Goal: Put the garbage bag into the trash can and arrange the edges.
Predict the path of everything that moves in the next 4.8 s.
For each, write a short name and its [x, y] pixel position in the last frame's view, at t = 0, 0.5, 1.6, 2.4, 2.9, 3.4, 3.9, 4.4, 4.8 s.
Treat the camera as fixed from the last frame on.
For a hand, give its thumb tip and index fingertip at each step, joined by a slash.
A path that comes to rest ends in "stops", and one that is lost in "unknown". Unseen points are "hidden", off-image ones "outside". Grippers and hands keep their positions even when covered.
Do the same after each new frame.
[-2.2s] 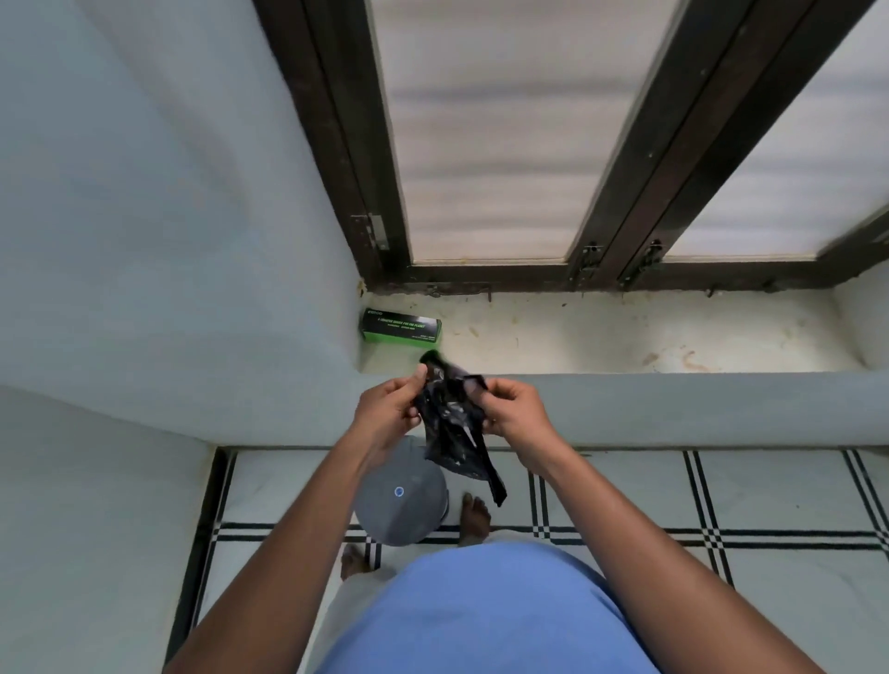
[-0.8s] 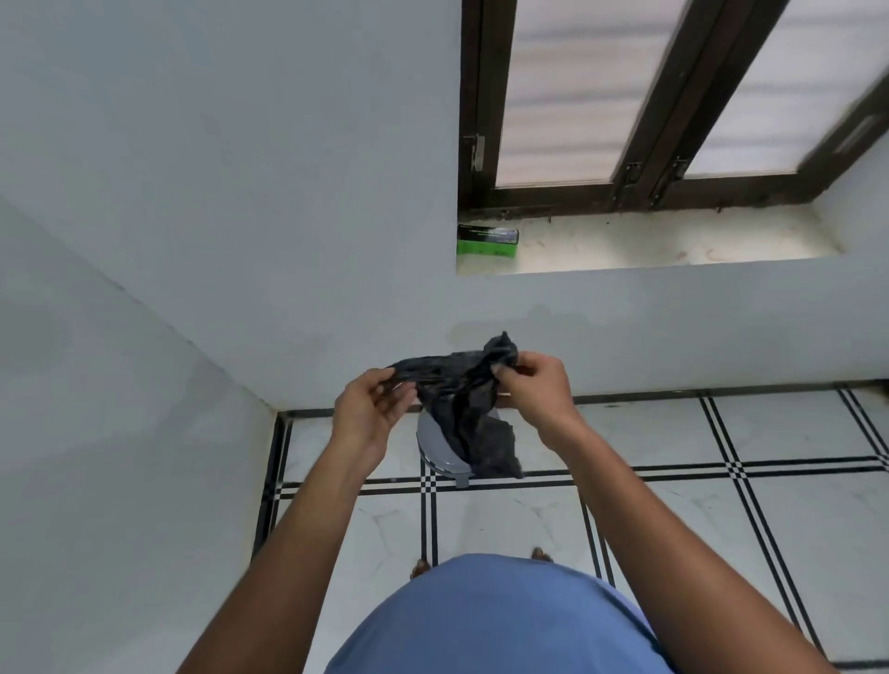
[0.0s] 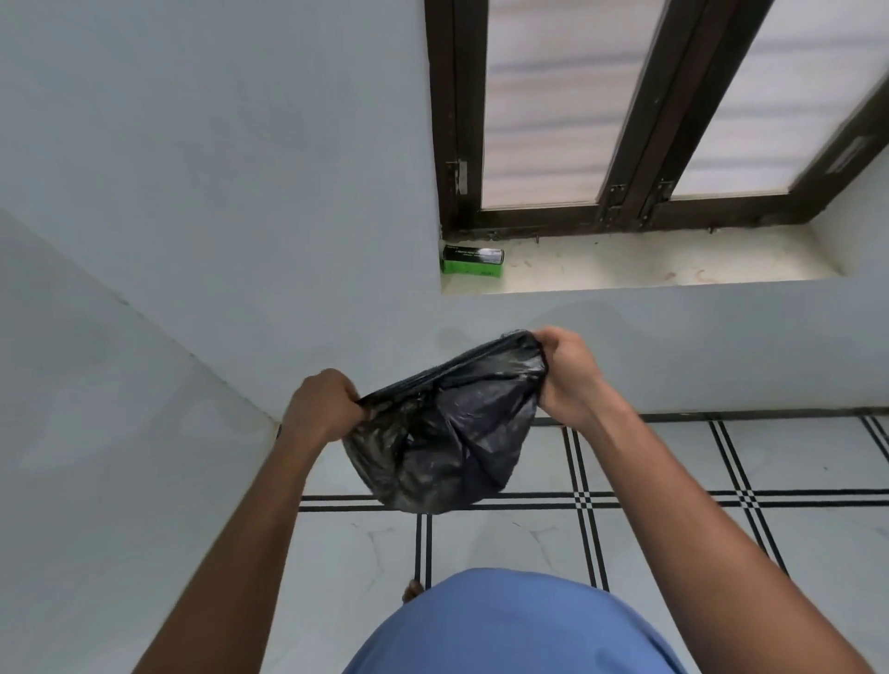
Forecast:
black garbage bag: [447, 428] [469, 432] [447, 402] [446, 439] [442, 471] [445, 269] [461, 465] [479, 355] [500, 529]
left hand: [368, 419]/[358, 419] [399, 435]/[390, 442] [347, 385]/[361, 375] [362, 421]/[349, 416] [412, 456]/[387, 462] [368, 340]/[367, 310] [386, 424]/[388, 432] [404, 469]/[399, 462] [417, 504]/[426, 508]
right hand: [523, 332]/[499, 345] [529, 333]/[510, 356] [540, 398]/[523, 387] [527, 407]/[515, 411] [509, 446]/[498, 443] [501, 316]/[497, 296] [518, 426]/[508, 433] [539, 431]/[530, 414] [544, 460]/[536, 473]

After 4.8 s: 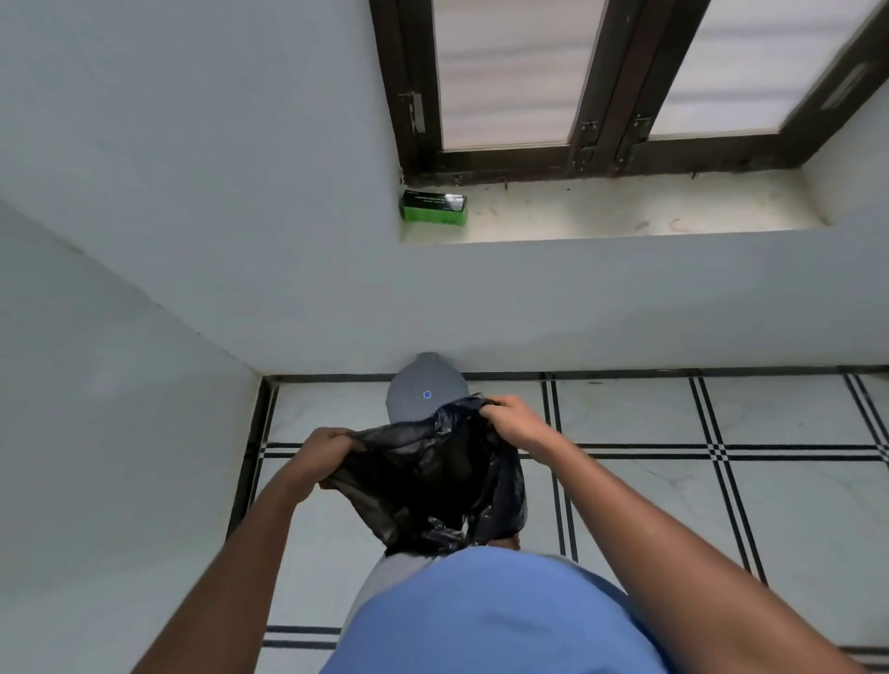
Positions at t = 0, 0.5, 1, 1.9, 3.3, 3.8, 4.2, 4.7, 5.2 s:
black garbage bag: [436, 477] [452, 464] [448, 448] [401, 384] [421, 392] [420, 395] [417, 394] [420, 388] [421, 404]
left hand: [357, 452]/[367, 456] [384, 450]/[389, 454] [396, 428]/[407, 427] [373, 405]/[379, 391] [379, 379]/[381, 384] [390, 395]/[389, 395] [380, 374]/[387, 381] [386, 373]/[394, 372] [384, 419]/[383, 416]
right hand: [486, 412]/[476, 424] [457, 429]/[458, 444] [440, 404]/[441, 417] [407, 370]/[407, 392] [461, 378]/[455, 382] [467, 377]/[459, 380] [456, 379]/[454, 386] [471, 380]/[465, 377] [476, 392]/[471, 393]

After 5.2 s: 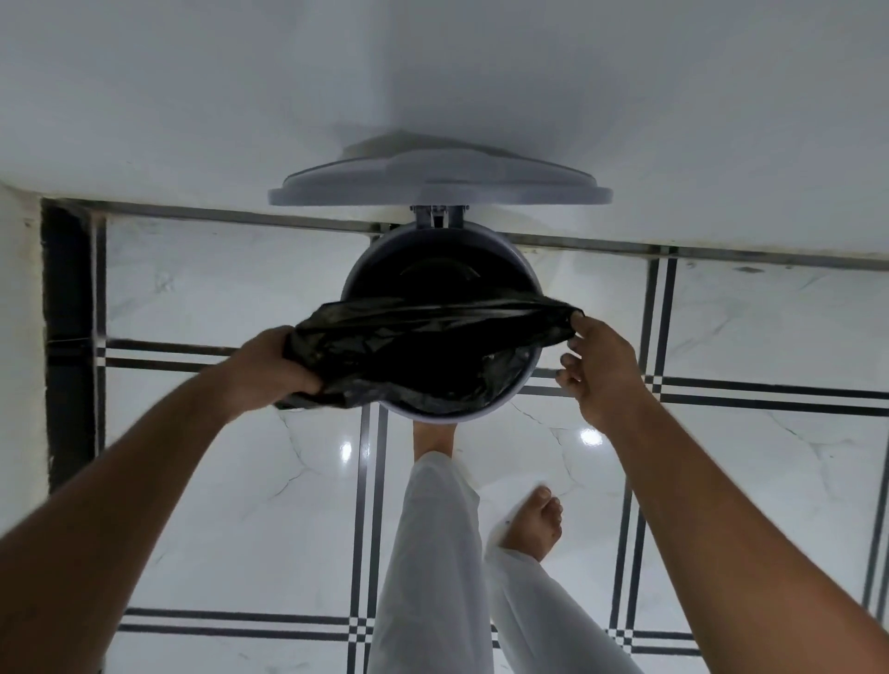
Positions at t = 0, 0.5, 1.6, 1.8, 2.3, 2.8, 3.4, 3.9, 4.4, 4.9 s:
black garbage bag: [428, 347] [433, 351] [439, 353] [439, 363] [443, 361] [437, 336] [434, 332] [437, 332] [438, 322] [440, 321]
left hand: [326, 401]/[326, 372] [334, 334]/[345, 330] [350, 391]/[335, 391] [343, 428]/[327, 427] [345, 406]/[350, 402] [324, 318]/[330, 332] [337, 268]/[331, 286] [324, 268]/[335, 275] [347, 261]/[350, 273] [359, 231]/[351, 257]
right hand: [571, 323]/[560, 324] [574, 308]/[561, 317] [519, 395]/[534, 409] [533, 409]/[541, 415] [539, 387]/[528, 381] [564, 321]/[562, 318] [541, 280]/[553, 279] [558, 260]/[556, 271] [542, 265]/[541, 281] [548, 251]/[544, 262]

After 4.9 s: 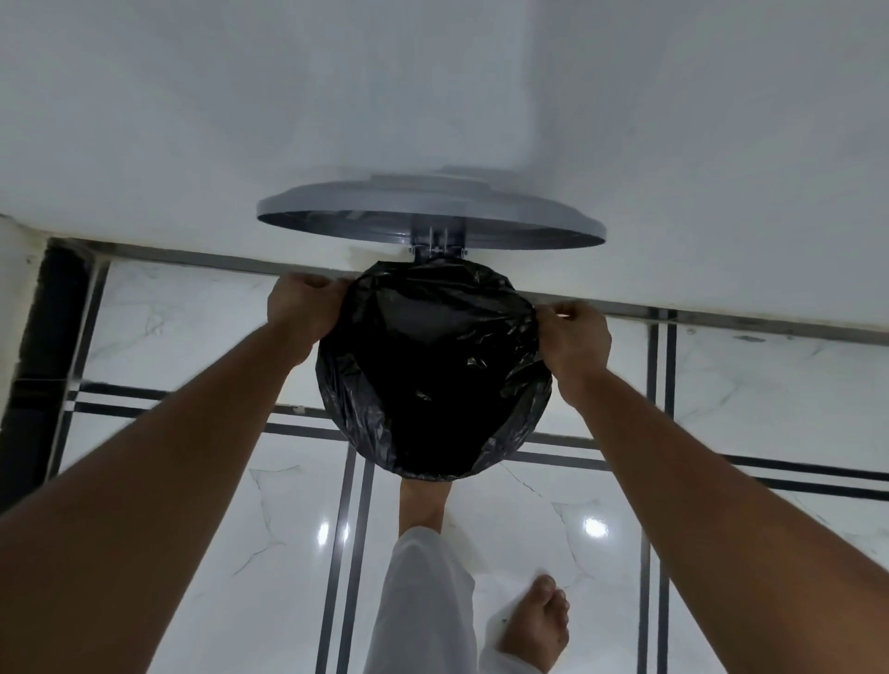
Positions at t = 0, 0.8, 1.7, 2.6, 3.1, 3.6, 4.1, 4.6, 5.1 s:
black garbage bag: [435, 367] [434, 368] [429, 364] [423, 370] [417, 371] [418, 369] [435, 371] [428, 361] [435, 361]
left hand: [357, 270]/[347, 295] [372, 267]/[376, 291] [463, 363]/[428, 319] [465, 383]/[431, 363] [460, 372]/[429, 352] [461, 385]/[451, 377] [364, 332]/[343, 318] [352, 292]/[352, 299] [335, 382]/[339, 405]
right hand: [548, 298]/[544, 311] [504, 273]/[502, 289] [529, 300]/[514, 287] [531, 303]/[513, 301] [533, 305]/[515, 310] [531, 305]/[511, 303] [539, 323]/[547, 305] [546, 339]/[536, 318] [544, 406]/[561, 418]

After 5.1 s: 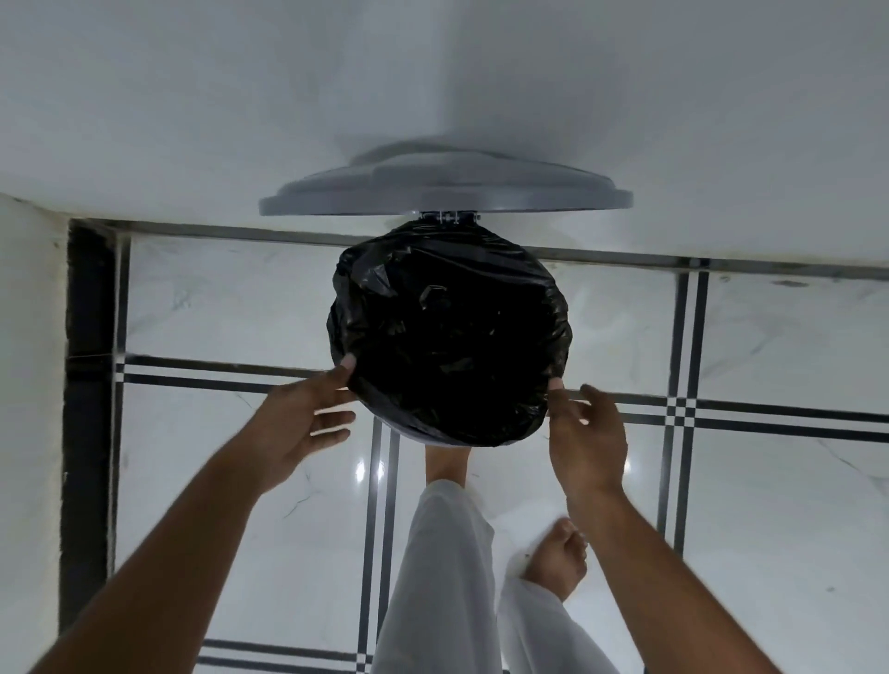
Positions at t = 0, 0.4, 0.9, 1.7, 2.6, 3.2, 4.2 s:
black garbage bag: [450, 333] [448, 337] [451, 332] [445, 342] [441, 336] [441, 336] [441, 362]
gray trash can lid: [446, 186] [446, 186] [446, 186] [446, 186] [446, 186] [446, 186] [469, 197]
left hand: [352, 361]/[359, 379] [349, 418]/[354, 416] [348, 406]/[347, 406] [339, 327]/[331, 327] [328, 236]/[339, 261] [379, 222]/[383, 242] [352, 196]/[364, 190]
right hand: [560, 375]/[578, 383] [527, 435]/[526, 434] [535, 423]/[527, 418] [553, 310]/[554, 306] [528, 257]/[543, 248] [513, 247]/[524, 240] [582, 207]/[588, 177]

